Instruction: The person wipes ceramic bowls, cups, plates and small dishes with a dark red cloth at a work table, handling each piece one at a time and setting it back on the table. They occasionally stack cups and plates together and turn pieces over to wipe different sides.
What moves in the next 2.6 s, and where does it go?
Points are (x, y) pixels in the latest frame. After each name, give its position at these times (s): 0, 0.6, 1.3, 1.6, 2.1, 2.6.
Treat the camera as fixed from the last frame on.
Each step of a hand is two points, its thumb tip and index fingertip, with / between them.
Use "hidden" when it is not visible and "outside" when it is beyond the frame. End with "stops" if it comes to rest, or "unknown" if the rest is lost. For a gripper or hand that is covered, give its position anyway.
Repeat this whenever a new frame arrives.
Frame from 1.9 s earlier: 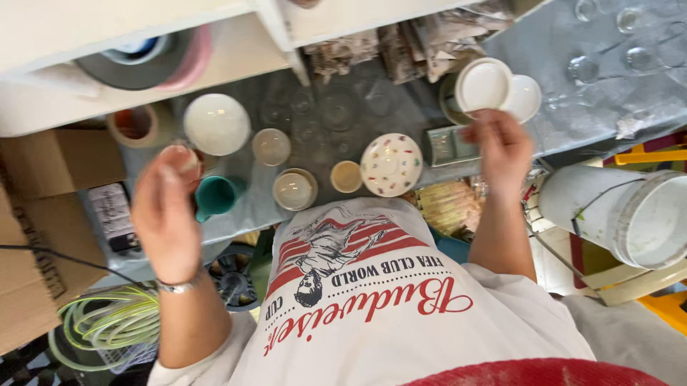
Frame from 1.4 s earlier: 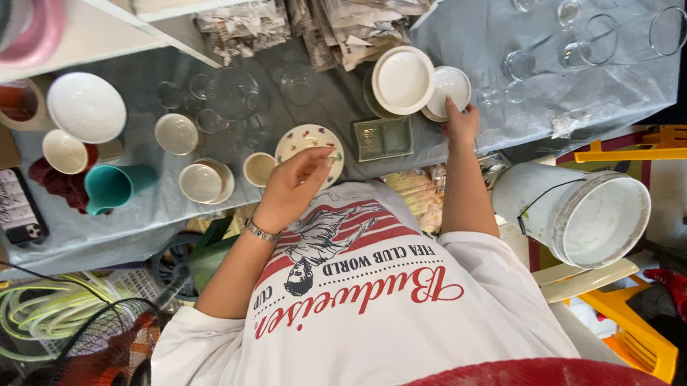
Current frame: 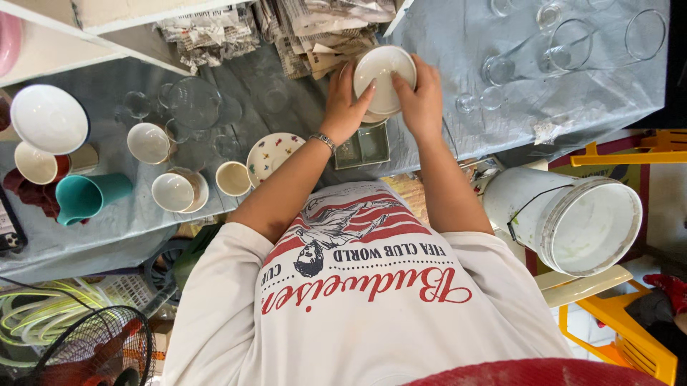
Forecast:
shallow white bowl: (384, 78) (370, 94) (372, 98) (371, 95) (376, 87) (406, 81)
stack of cream and green dishes: (380, 103) (366, 99) (369, 101) (370, 99) (368, 92) (390, 86)
small white cup: hidden hidden (427, 42) (422, 73) (416, 73) (452, 59)
left hand: (377, 80)/(352, 48) (367, 96)/(348, 59) (364, 105)/(348, 70) (366, 103)/(347, 67) (363, 82)/(361, 68) (384, 78)/(383, 56)
right hand: (396, 77)/(408, 55) (426, 7)/outside (423, 59)/(425, 50) (429, 76)/(430, 72) (436, 76)/(410, 57) (457, 75)/(427, 56)

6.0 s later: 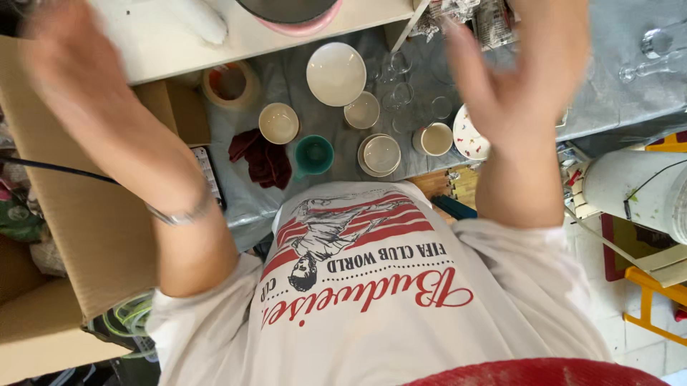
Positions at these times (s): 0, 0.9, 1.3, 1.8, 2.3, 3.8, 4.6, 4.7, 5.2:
dark red cloth: (262, 160) (261, 161) (361, 210) (408, 199) (416, 148) (364, 177) (347, 176) (359, 167) (375, 150)
green divided rectangular dish: (545, 111) (545, 111) (545, 111) (545, 111) (545, 111) (528, 116) (607, 157) (602, 147) (417, 110)
left hand: (111, 97)/(105, 46) (250, 167)/(256, 177) (330, 234)/(342, 197) (346, 231)/(379, 206) (415, 172)/(407, 125) (374, 195)/(400, 161) (367, 135)/(392, 106) (355, 122)/(397, 96) (403, 119)/(399, 83)
right hand: (486, 54)/(503, 24) (493, 126)/(486, 123) (444, 208)/(421, 155) (411, 209)/(398, 182) (389, 219)/(380, 157) (518, 108)/(539, 126) (614, 186)/(628, 164) (591, 168)/(617, 151) (448, 149)/(461, 97)

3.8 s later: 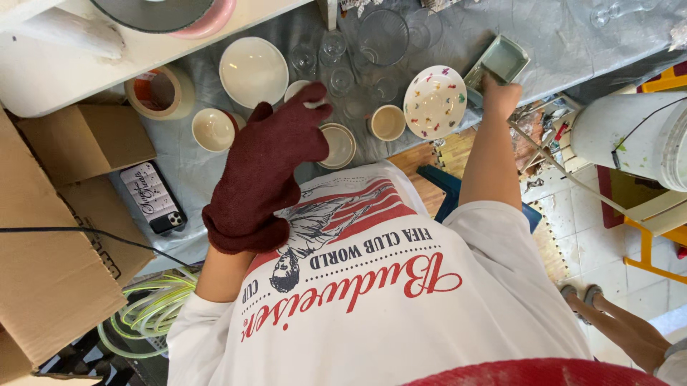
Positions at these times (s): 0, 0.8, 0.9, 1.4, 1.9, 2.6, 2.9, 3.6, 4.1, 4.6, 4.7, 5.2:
dark red cloth: (265, 172) (284, 163) (294, 153) (300, 133) (289, 134) (294, 107) (277, 130) (320, 121) (329, 118) (322, 112) (319, 107) (319, 133)
green divided rectangular dish: (497, 66) (576, 103) (567, 94) (345, 82) (300, 65) (366, 42) (339, 69) (360, 77) (365, 78) (357, 48) (350, 41) (359, 89)
left hand: (299, 185)/(312, 146) (306, 114)/(323, 80) (286, 103)/(326, 68) (331, 94)/(319, 54) (292, 80)/(279, 41) (335, 100)/(315, 42) (327, 115)/(291, 66) (333, 144)/(329, 109) (353, 143)/(343, 111) (331, 120)/(319, 101) (335, 118)/(313, 95) (371, 143)/(352, 102)
right hand: (485, 59)/(511, 75) (586, 134)/(598, 109) (558, 119)/(582, 97) (376, 123)/(379, 63) (330, 141)/(323, 88) (420, 50)/(419, 29) (386, 61)/(382, 39) (380, 89)/(369, 37) (386, 78)/(366, 34) (366, 68)/(371, 33) (367, 62)/(367, 37) (363, 80)/(362, 51)

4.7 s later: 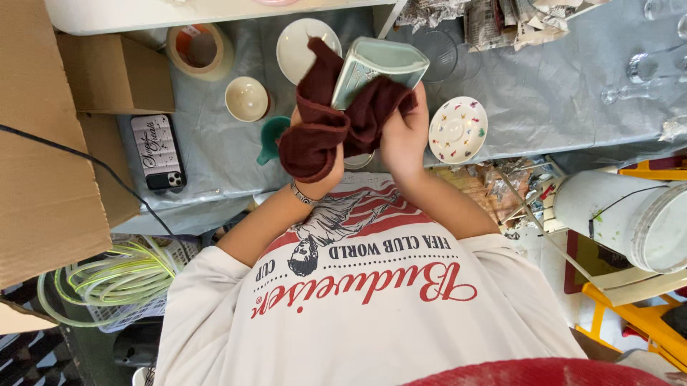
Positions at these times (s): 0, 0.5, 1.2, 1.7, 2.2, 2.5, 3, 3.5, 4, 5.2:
dark red cloth: (335, 120) (329, 144) (336, 153) (315, 122) (314, 127) (288, 120) (272, 151) (280, 162) (251, 192) (237, 179)
green divided rectangular dish: (379, 69) (376, 114) (364, 111) (348, 86) (368, 115) (357, 122) (470, 109) (511, 109) (494, 91) hidden
left hand: (346, 134)/(332, 107) (374, 166)/(366, 123) (354, 157)/(355, 133) (301, 119)/(308, 110) (303, 113)/(299, 104) (294, 108)/(286, 97) (305, 155)/(310, 127) (306, 137)/(300, 127) (274, 163)/(261, 151) (231, 136)/(233, 142)
right hand: (389, 92)/(395, 70) (383, 107)/(389, 81) (380, 125)/(381, 84) (389, 112)/(382, 78) (377, 116)/(389, 89) (367, 140)/(374, 104) (514, 124)/(524, 104) (525, 122)/(526, 113) (508, 105)/(522, 94) unknown

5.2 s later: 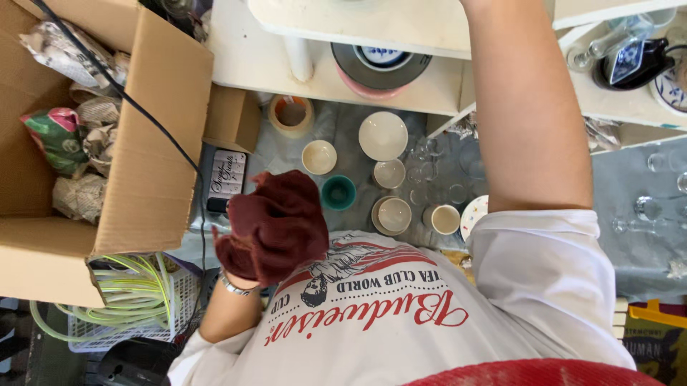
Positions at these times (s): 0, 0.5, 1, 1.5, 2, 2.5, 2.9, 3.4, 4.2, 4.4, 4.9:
dark red cloth: (274, 225) (279, 209) (281, 199) (311, 200) (314, 204) (323, 201) (337, 213) (321, 181) (327, 199) (332, 206) (287, 190)
blue and white patterned footed bowl: hidden hidden (370, 3) (344, 164) (334, 161) (351, 167) (367, 175) (355, 179) (363, 178) (363, 176) (336, 181)
left hand: (280, 190)/(280, 195) (283, 169)/(281, 152) (300, 165)/(283, 130) (358, 192)/(334, 163) (344, 199)/(332, 181) (371, 197)/(364, 173) (380, 216)/(379, 187) (334, 180)/(325, 158) (359, 200)/(346, 180) (354, 206)/(346, 190) (317, 184)/(310, 175)

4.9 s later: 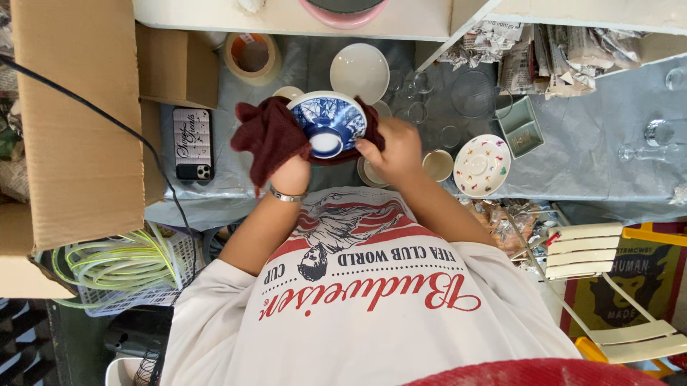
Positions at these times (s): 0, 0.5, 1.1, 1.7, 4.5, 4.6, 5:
dark red cloth: (274, 137) (281, 178) (181, 219) (208, 191) (271, 180) (271, 180) (268, 173)
blue and white patterned footed bowl: (326, 123) (338, 173) (426, 118) (318, 144) (325, 140) stops
left hand: (306, 128)/(297, 118) (311, 158)/(305, 139) (181, 185)/(183, 165) (189, 156)/(226, 140) (264, 172)/(292, 146) (272, 176)/(298, 147) (278, 178)/(298, 144)
right hand: (358, 136)/(364, 115) (356, 181)/(358, 173) (445, 132)/(446, 119) (334, 168)/(316, 161) unknown

